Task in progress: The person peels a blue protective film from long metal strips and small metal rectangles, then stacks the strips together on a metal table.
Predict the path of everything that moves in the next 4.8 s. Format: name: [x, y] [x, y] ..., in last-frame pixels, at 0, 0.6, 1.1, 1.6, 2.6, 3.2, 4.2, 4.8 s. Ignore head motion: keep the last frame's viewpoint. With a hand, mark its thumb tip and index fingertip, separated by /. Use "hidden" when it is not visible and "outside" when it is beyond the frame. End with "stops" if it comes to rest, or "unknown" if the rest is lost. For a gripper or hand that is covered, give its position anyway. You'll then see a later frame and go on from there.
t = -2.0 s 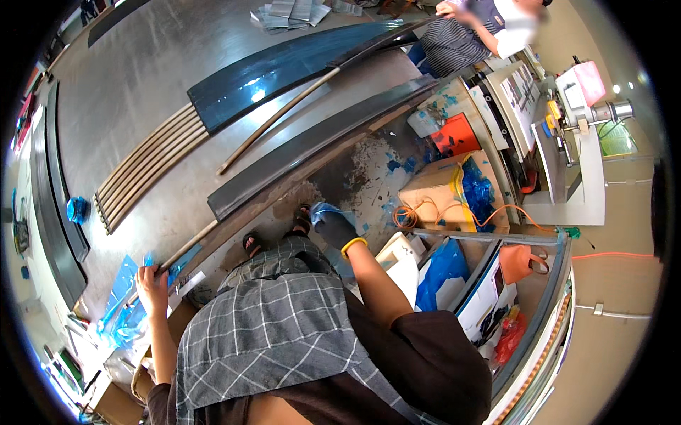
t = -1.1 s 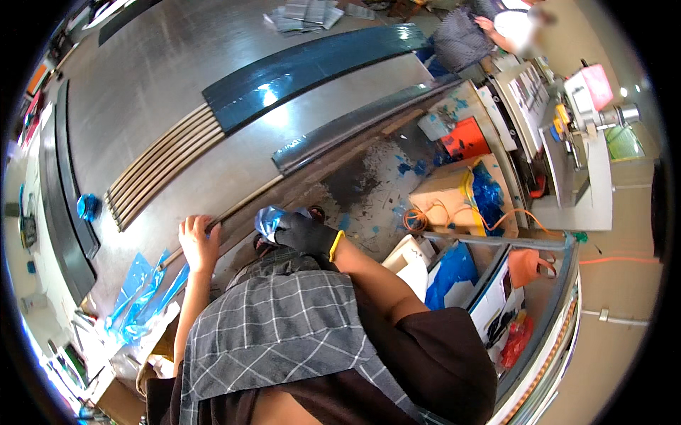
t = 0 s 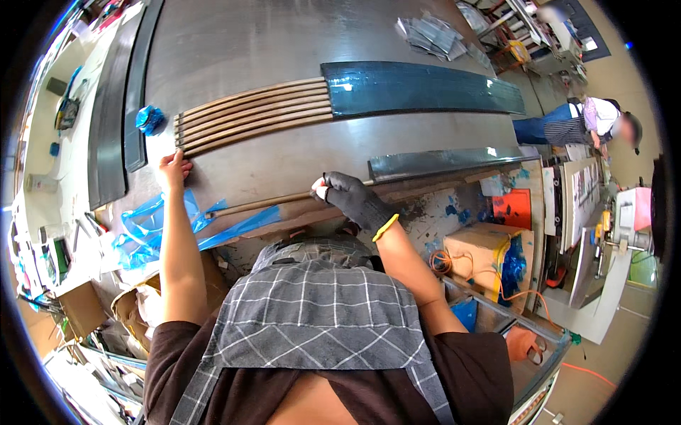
metal rod with long dark strip: [375, 108] [376, 120] [345, 136] [355, 145] [346, 163] [333, 159] [358, 155] [377, 153]
left hand: [179, 150]/[179, 156] [280, 148]/[265, 141] [248, 167]/[235, 164] [255, 172]/[242, 167] [208, 193]/[200, 183] [251, 181]/[238, 172] [210, 198]/[203, 183] [190, 208]/[184, 201]
right hand: [318, 190]/[319, 194] [332, 213]/[329, 213] [412, 121]/[425, 115] [285, 139]/[309, 104] [514, 116]/[523, 120] [369, 125]/[385, 93] [493, 111]/[510, 109] [502, 111]/[509, 112]

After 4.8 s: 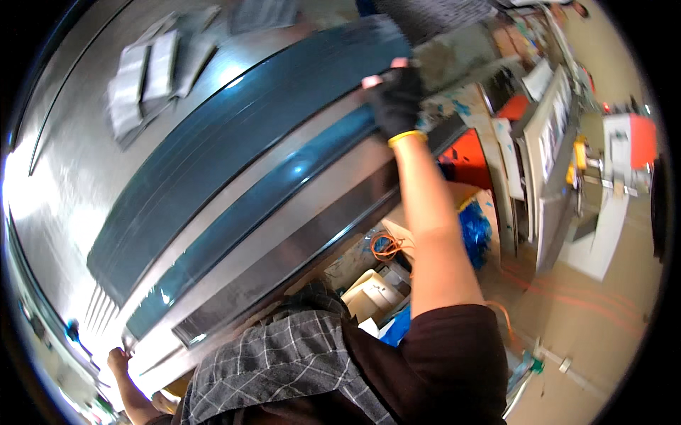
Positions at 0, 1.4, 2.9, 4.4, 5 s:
metal rod with long dark strip: [208, 244] [163, 284] [181, 261] [148, 301] [145, 308]
blue protective film strip: [266, 189] [266, 189] [266, 189] [266, 189] [222, 201]
left hand: [127, 353]/[122, 352] [132, 342]/[123, 343] [133, 342]/[122, 343] [130, 341]/[122, 342] [132, 336]/[125, 338]
right hand: [365, 85]/[389, 73] [174, 242]/[177, 208] [135, 337]/[113, 310] [171, 303]/[152, 276] [143, 318]/[143, 313]

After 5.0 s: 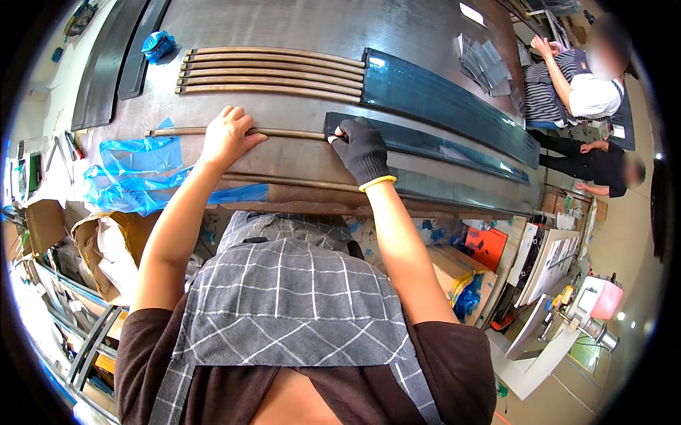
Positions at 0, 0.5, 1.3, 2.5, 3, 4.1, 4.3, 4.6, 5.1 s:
metal rod with long dark strip: [385, 135] [390, 136] [392, 135] [375, 139] [357, 130] [356, 136] [357, 133] [362, 132] [380, 136]
blue protective film strip: [415, 141] [418, 144] [420, 145] [521, 350] [426, 255] [505, 238] [501, 236] [495, 227] [415, 231]
left hand: [261, 138]/[246, 131] [262, 136]/[247, 130] [262, 136]/[248, 128] [248, 135]/[250, 124] [242, 105]/[245, 92] [214, 96]/[217, 86] [214, 90]/[218, 80] [220, 124]/[219, 114] [274, 140]/[275, 132]
right hand: [334, 138]/[345, 135] [335, 135]/[347, 132] [338, 132]/[352, 135] [467, 325]/[474, 328] [448, 252]/[438, 253] [518, 186]/[506, 192] [526, 197]/[515, 198] [514, 218]/[500, 220] [430, 209]/[417, 218]

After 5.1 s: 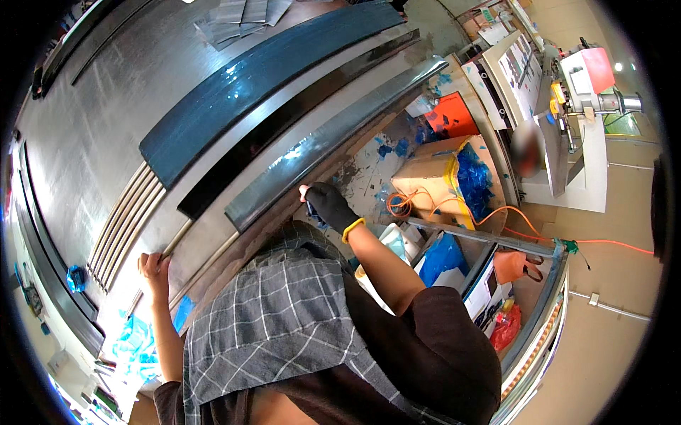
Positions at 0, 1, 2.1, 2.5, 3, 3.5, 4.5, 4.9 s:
blue protective film strip: [315, 212] [155, 279] hidden hidden hidden hidden hidden hidden
bunch of crumpled blue film: [138, 345] [138, 345] [144, 387] [149, 371] [227, 276] [363, 269] [388, 265] [362, 254]
left hand: [166, 261]/[160, 257] [148, 320]/[140, 292] [142, 405]/[141, 403] [149, 351]/[143, 335] [140, 349]/[141, 351] [350, 288]/[327, 253] [377, 244]/[369, 243] [323, 221]/[335, 223]
right hand: [303, 187]/[305, 201] [57, 322]/[77, 335] [186, 317]/[182, 305] [161, 352]/[136, 355] [238, 269]/[232, 258] [359, 266]/[345, 255] [381, 271]/[373, 263] [367, 273]/[359, 254]

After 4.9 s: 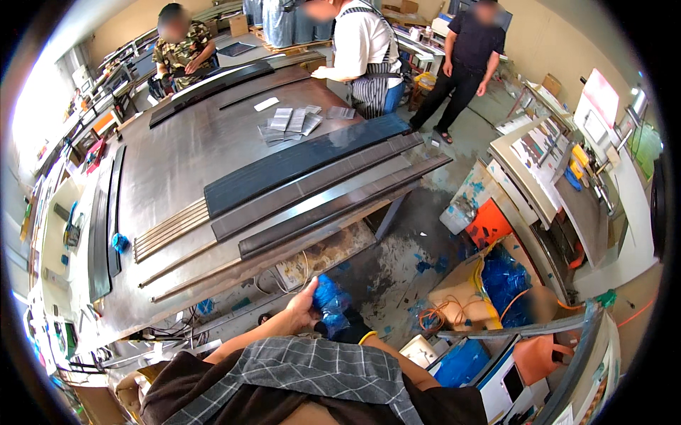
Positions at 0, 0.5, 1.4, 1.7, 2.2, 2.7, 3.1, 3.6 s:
metal rod with long grey strip: [287, 228] [287, 228] [287, 228] [287, 228] [287, 228] [290, 234] [300, 228] [308, 219]
bunch of crumpled blue film: [330, 301] [355, 275] [341, 292] [343, 301] hidden hidden hidden hidden
left hand: [313, 276]/[328, 286] [330, 265]/[343, 271] [330, 282]/[353, 282] [318, 269]/[342, 276] [217, 281]/[209, 269] [210, 290]/[202, 286] [220, 280]/[211, 277] [214, 276]/[207, 268]
right hand: [322, 309]/[324, 297] [341, 288]/[349, 268] [329, 293]/[342, 266] [330, 309]/[334, 292] [418, 302]/[433, 283] [316, 314]/[325, 302] [323, 317]/[338, 312] [277, 290]/[287, 292]

